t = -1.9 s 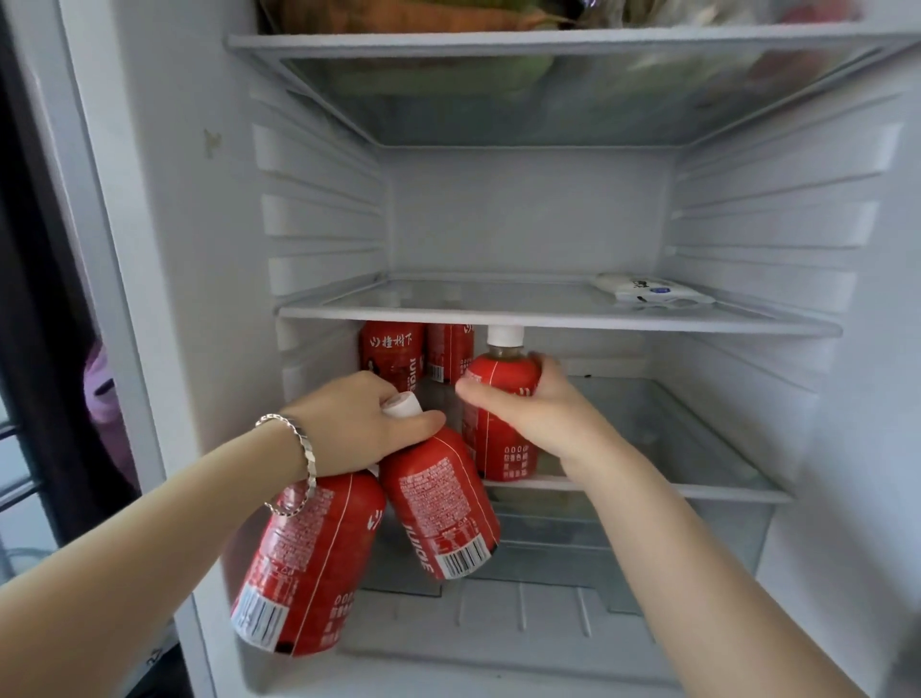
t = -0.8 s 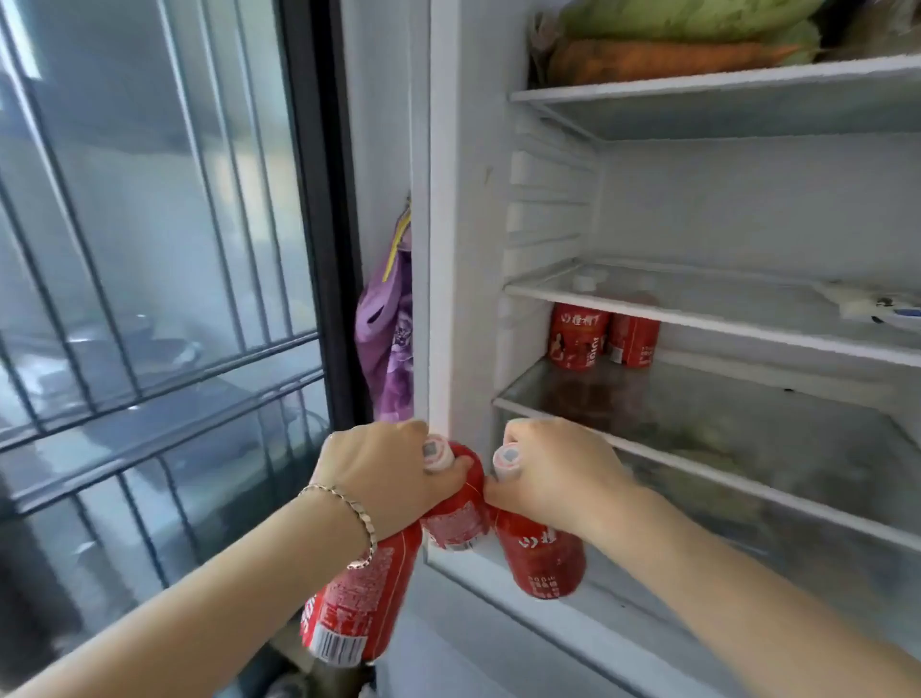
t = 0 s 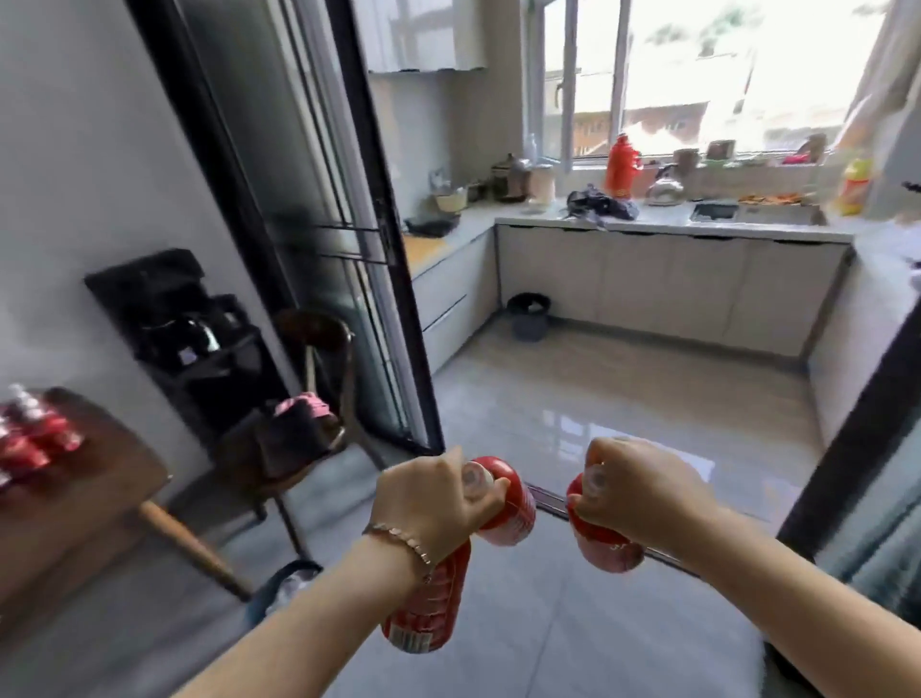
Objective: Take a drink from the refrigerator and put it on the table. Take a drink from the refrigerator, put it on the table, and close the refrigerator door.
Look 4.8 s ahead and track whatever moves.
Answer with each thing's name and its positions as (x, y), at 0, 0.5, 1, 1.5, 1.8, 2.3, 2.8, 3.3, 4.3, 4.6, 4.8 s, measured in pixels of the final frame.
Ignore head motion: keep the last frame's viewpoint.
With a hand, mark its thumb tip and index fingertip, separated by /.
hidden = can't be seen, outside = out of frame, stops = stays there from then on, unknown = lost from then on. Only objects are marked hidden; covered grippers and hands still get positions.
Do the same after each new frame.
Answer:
red drink bottle with white cap: (604, 530) (138, 525) outside outside outside outside outside outside outside outside hidden
red drink bottle with white cap: (427, 593) outside outside outside outside outside outside (12, 481) (2, 481) (2, 481) hidden
red drink bottle with white cap: (502, 502) (5, 550) outside outside outside outside (6, 434) (17, 446) (15, 449) (15, 449) hidden
left hand: (513, 472)/(467, 470) (54, 521)/(13, 542) outside outside outside outside outside outside outside (29, 428)/(37, 433) (92, 418)/(105, 422)
right hand: (568, 477)/(584, 464) (96, 508)/(125, 491) outside outside outside outside (7, 461)/(28, 438) (15, 471)/(51, 446) (36, 449)/(59, 445) (64, 424)/(78, 428) (112, 425)/(127, 426)

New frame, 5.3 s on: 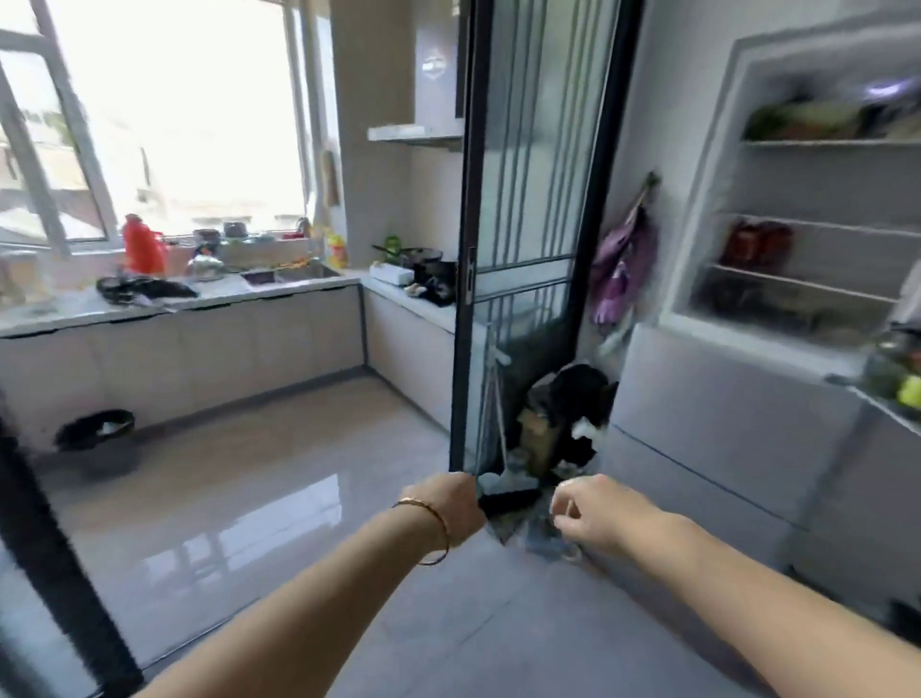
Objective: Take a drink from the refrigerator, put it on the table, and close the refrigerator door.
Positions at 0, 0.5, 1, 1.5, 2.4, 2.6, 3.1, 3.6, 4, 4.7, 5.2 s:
red drink bottle with white cap: (743, 245) (743, 245) (743, 245) (743, 245) (739, 245) (740, 245) (755, 250) (726, 260) (719, 257) (718, 266) (720, 256)
red drink bottle with white cap: (776, 246) (776, 246) (776, 246) (776, 246) (776, 246) (776, 246) (776, 246) (776, 246) (776, 246) (769, 250) (754, 251)
left hand: (477, 500)/(473, 500) (652, 316)/(648, 321) (698, 257)/(701, 261) (719, 254)/(721, 252) (749, 225)/(742, 211) (751, 223)/(739, 214) (743, 223)/(737, 220) (747, 244)/(738, 242) (737, 240)/(726, 241) (732, 247)/(725, 250) (756, 240)/(727, 241)
right hand: (556, 516)/(552, 520) (714, 328)/(709, 336) (741, 269)/(745, 263) (735, 261)/(741, 258) (716, 257)/(741, 246) (716, 256)/(737, 247) (757, 238)/(749, 254) (712, 272)/(724, 262) (736, 262)/(730, 256) (749, 253)/(777, 252) (734, 263)/(743, 255)

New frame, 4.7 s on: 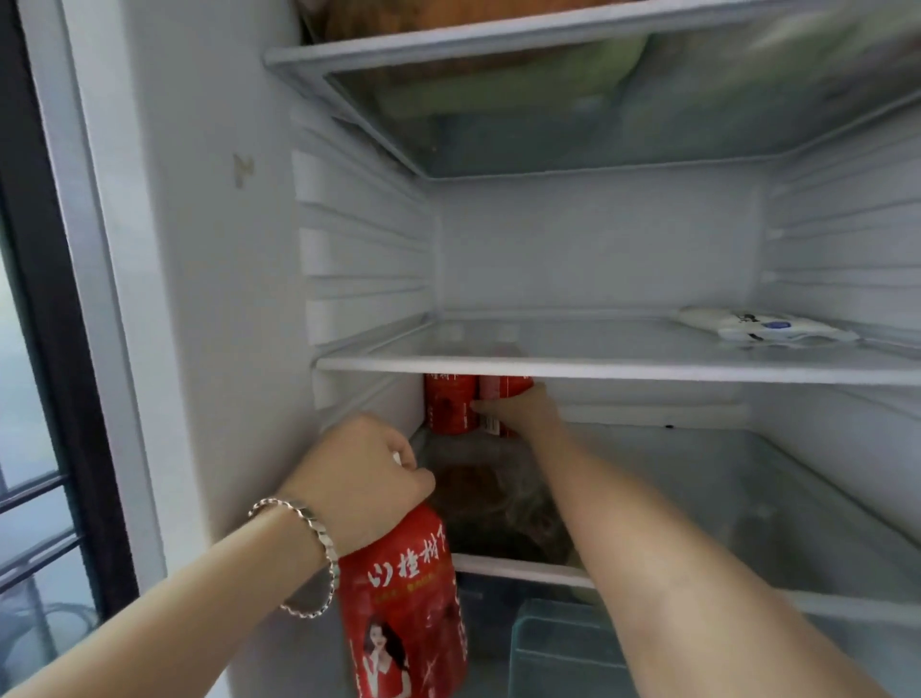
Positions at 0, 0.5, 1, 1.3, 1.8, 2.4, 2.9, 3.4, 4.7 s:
red drink bottle with white cap: (403, 602) (389, 605) (339, 633) (285, 647) (275, 611) (271, 621) (264, 635) outside hidden
red drink bottle with white cap: (505, 396) (499, 462) (477, 498) (445, 524) (412, 506) (414, 509) (417, 506) (432, 544) hidden
red drink bottle with white cap: (450, 394) (450, 394) (450, 394) (450, 394) (446, 386) (492, 438) (534, 477) (566, 546) hidden
left hand: (428, 460)/(409, 494) (505, 454)/(402, 484) (523, 467)/(446, 422) (499, 456)/(409, 452) (445, 405)/(386, 422) (450, 415)/(386, 425) (450, 416)/(379, 432) (461, 434)/(385, 454) unknown
right hand: (468, 411)/(514, 390) (453, 515)/(466, 461) (439, 534)/(454, 439) (422, 587)/(398, 462) (410, 427)/(455, 391) (456, 490)/(502, 417) (493, 410)/(509, 396) (501, 473)/(533, 473) unknown

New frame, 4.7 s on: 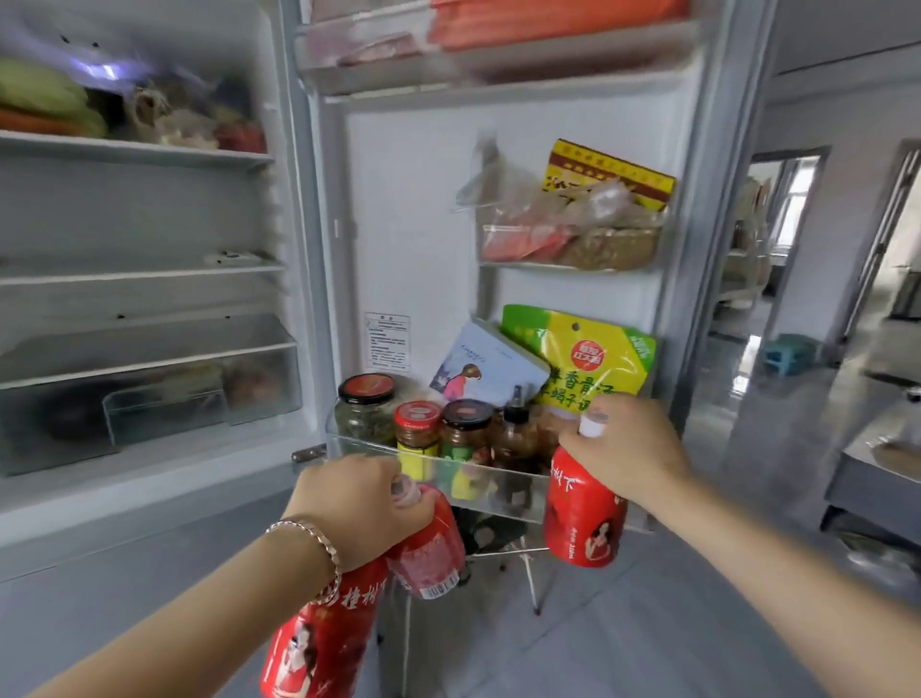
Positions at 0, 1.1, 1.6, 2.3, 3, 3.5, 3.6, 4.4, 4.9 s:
red drink bottle with white cap: (325, 636) outside outside hidden outside hidden hidden hidden hidden
red drink bottle with white cap: (426, 541) (556, 671) outside hidden outside outside outside hidden hidden
red drink bottle with white cap: (586, 499) (807, 513) outside outside outside outside outside hidden hidden
refrigerator door: (511, 273) (614, 318) (447, 444) outside outside outside outside hidden hidden
left hand: (444, 480)/(399, 489) (538, 591)/(485, 645) outside unknown
right hand: (559, 422)/(593, 442) (700, 436)/(742, 444) (532, 680)/(417, 626) outside outside outside outside unknown

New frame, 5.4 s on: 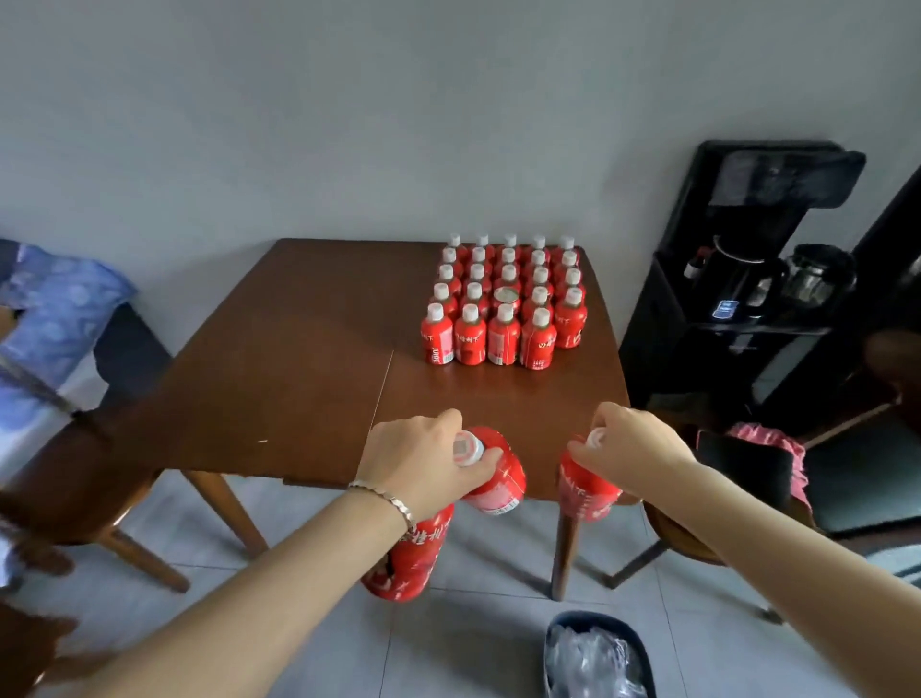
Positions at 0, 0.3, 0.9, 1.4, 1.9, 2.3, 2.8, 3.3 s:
red drink bottle with white cap: (409, 547) (414, 404) (441, 341) (453, 338) (446, 345) (440, 350) (430, 354) (430, 350)
red drink bottle with white cap: (491, 471) (470, 358) (491, 324) (498, 322) (480, 342) (473, 355) stops
red drink bottle with white cap: (589, 479) (561, 385) (566, 331) (574, 337) stops
left hand: (506, 437)/(458, 439) (485, 341)/(459, 338) (500, 322)/(475, 323) (505, 321)/(482, 323) (488, 335)/(469, 337) (456, 354)/(448, 336) (442, 357)/(420, 352) (447, 351)/(418, 351)
right hand: (565, 432)/(589, 426) (559, 352)/(576, 355) (570, 315)/(572, 325) (588, 324)/(574, 331) (478, 362)/(469, 328) (450, 363)/(477, 345) (445, 363)/(486, 347) (461, 368)/(475, 363)

